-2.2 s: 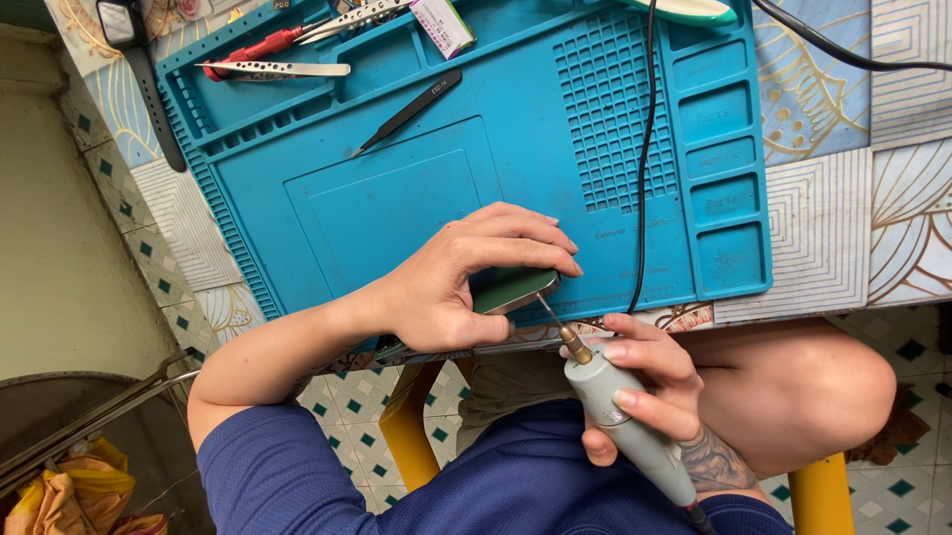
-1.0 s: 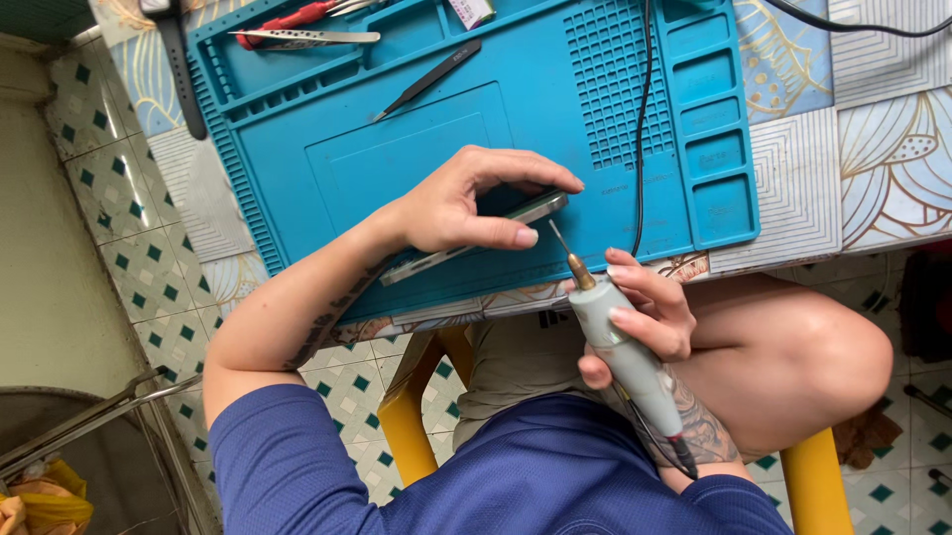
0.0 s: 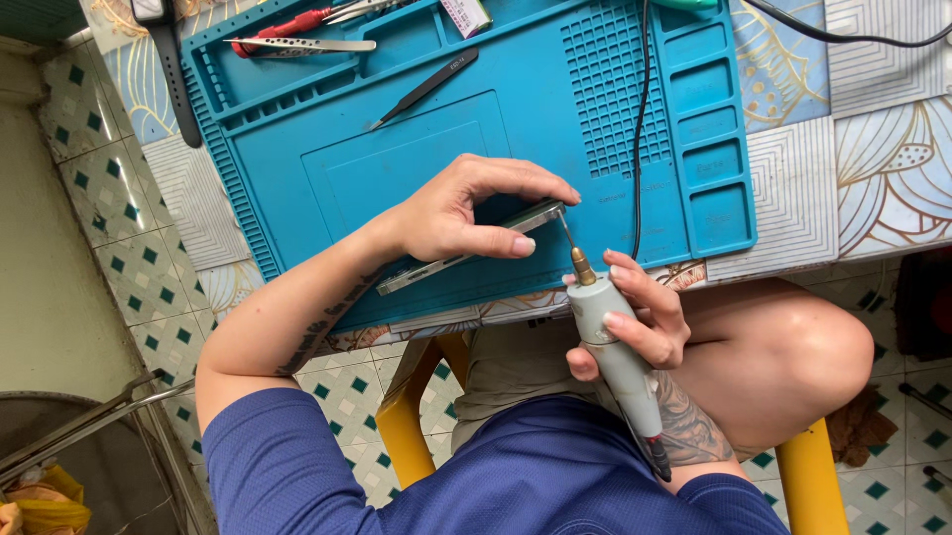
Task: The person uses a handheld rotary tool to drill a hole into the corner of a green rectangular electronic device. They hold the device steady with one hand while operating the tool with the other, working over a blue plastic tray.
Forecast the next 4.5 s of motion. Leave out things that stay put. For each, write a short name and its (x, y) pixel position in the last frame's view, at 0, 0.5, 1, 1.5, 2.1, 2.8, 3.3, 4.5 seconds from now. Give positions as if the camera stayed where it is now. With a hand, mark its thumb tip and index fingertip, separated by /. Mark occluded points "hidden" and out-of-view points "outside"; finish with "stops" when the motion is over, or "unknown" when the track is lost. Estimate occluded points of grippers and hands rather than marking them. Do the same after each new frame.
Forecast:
right hand: (563, 355)/(614, 323) (575, 364)/(623, 329) (573, 358)/(627, 328) (570, 361)/(618, 328) (582, 365)/(634, 330) (577, 353)/(640, 328) (562, 343)/(623, 319) (598, 373)/(634, 329)

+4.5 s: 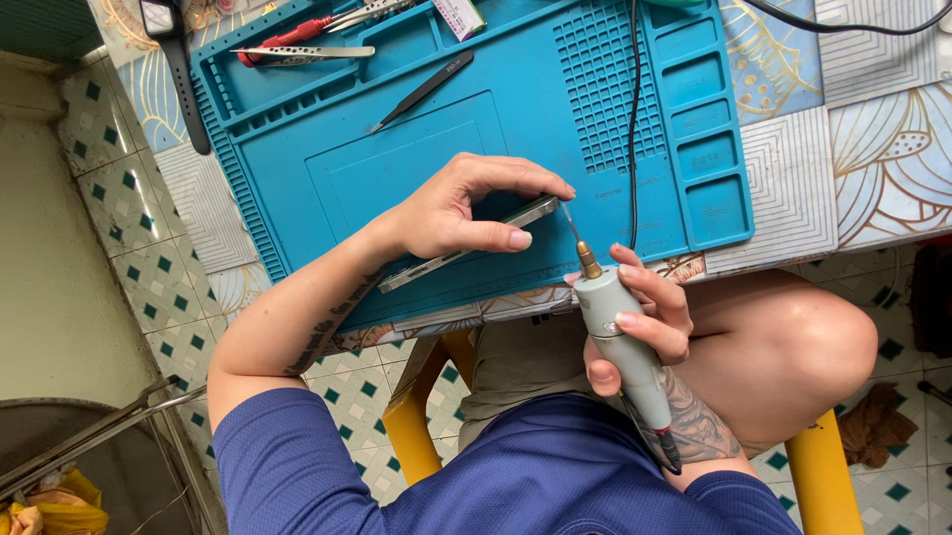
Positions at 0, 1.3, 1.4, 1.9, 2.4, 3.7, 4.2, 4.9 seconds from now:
right hand: (596, 366)/(630, 321) (586, 369)/(617, 325) (590, 369)/(621, 325) (580, 369)/(608, 326) (570, 363)/(607, 325) (585, 363)/(616, 324) stops

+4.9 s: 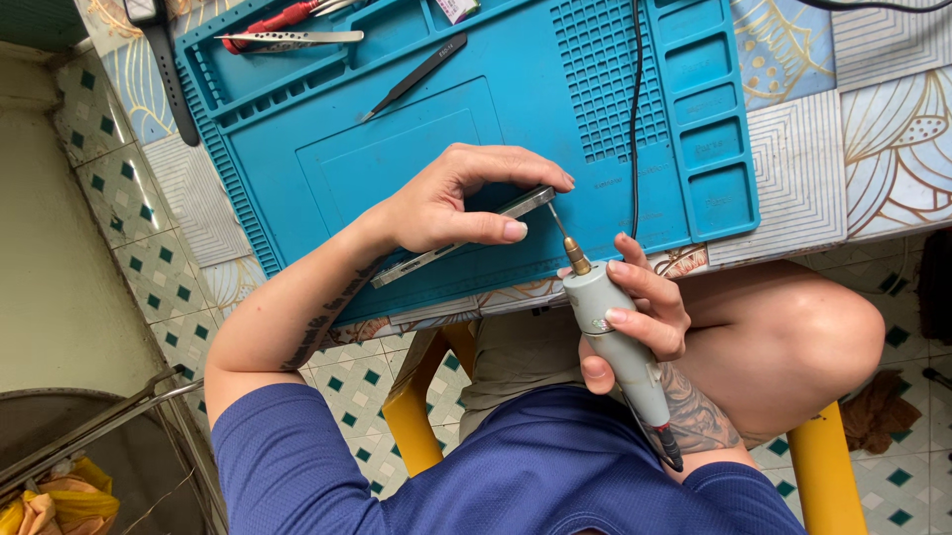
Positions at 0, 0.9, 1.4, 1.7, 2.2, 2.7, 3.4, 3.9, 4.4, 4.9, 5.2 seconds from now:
green smartphone: (463, 235) (465, 235) (467, 240) (468, 240) (468, 243) (471, 242) (472, 241) (477, 242) (506, 243) (527, 209) (528, 210)
grey corded rotary tool: (616, 339) (616, 337) (617, 340) (616, 340) (622, 345) (627, 347) (629, 344) (631, 343) (648, 337) (649, 326) (653, 324)
left hand: (527, 233)/(568, 183) (526, 232)/(568, 185) (531, 238)/(573, 188) (533, 240)/(575, 190) (535, 246)/(577, 194) (535, 246)/(576, 193) (537, 245)/(577, 193) (540, 249)/(581, 196) (551, 255)/(585, 213) (549, 238)/(578, 216) (551, 241)/(580, 217)
right hand: (587, 363)/(619, 319) (586, 358)/(618, 316) (590, 365)/(618, 321) (593, 364)/(622, 319) (595, 370)/(631, 320) (595, 367)/(635, 325) (601, 362)/(642, 323) (599, 363)/(641, 326) (646, 374)/(661, 326) (648, 364)/(661, 322) (654, 364)/(669, 322)

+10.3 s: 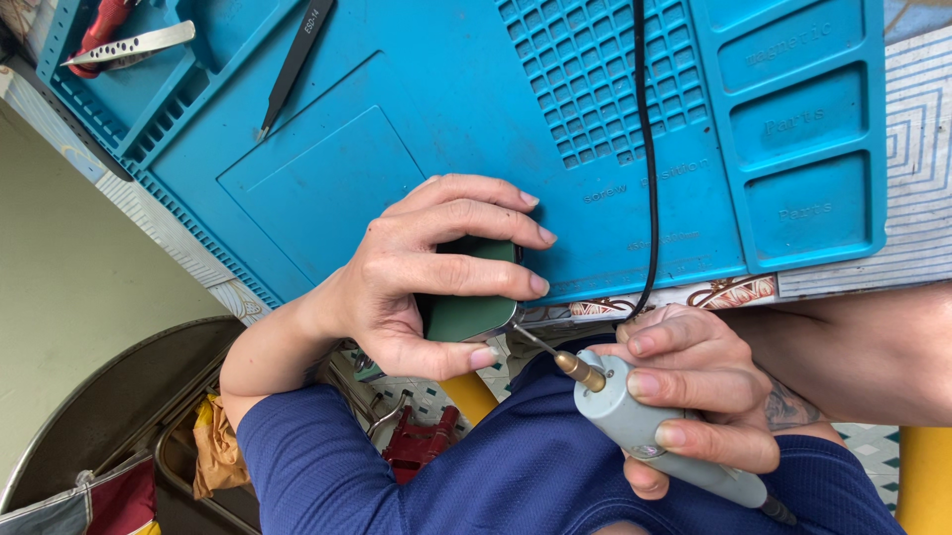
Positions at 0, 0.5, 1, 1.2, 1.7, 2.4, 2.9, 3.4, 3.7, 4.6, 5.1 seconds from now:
grey corded rotary tool: (656, 428) (634, 425) stops
right hand: (650, 486)/(676, 435) (616, 475)/(651, 441) (602, 463)/(645, 435) (606, 468)/(644, 440) (607, 468)/(647, 437) (604, 470)/(637, 441) (602, 467)/(641, 439) (605, 469)/(633, 444) (608, 470)/(640, 441) stops

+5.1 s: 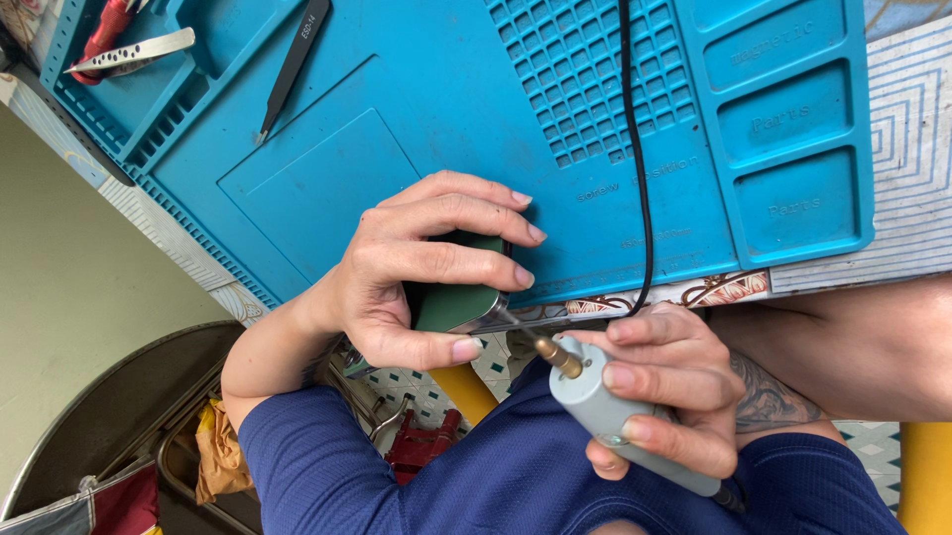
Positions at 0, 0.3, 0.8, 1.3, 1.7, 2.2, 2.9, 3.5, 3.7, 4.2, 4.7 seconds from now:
left hand: (477, 347)/(524, 283) (476, 348)/(523, 282) (477, 347)/(523, 282) (473, 352)/(521, 283) (470, 349)/(521, 268) stops

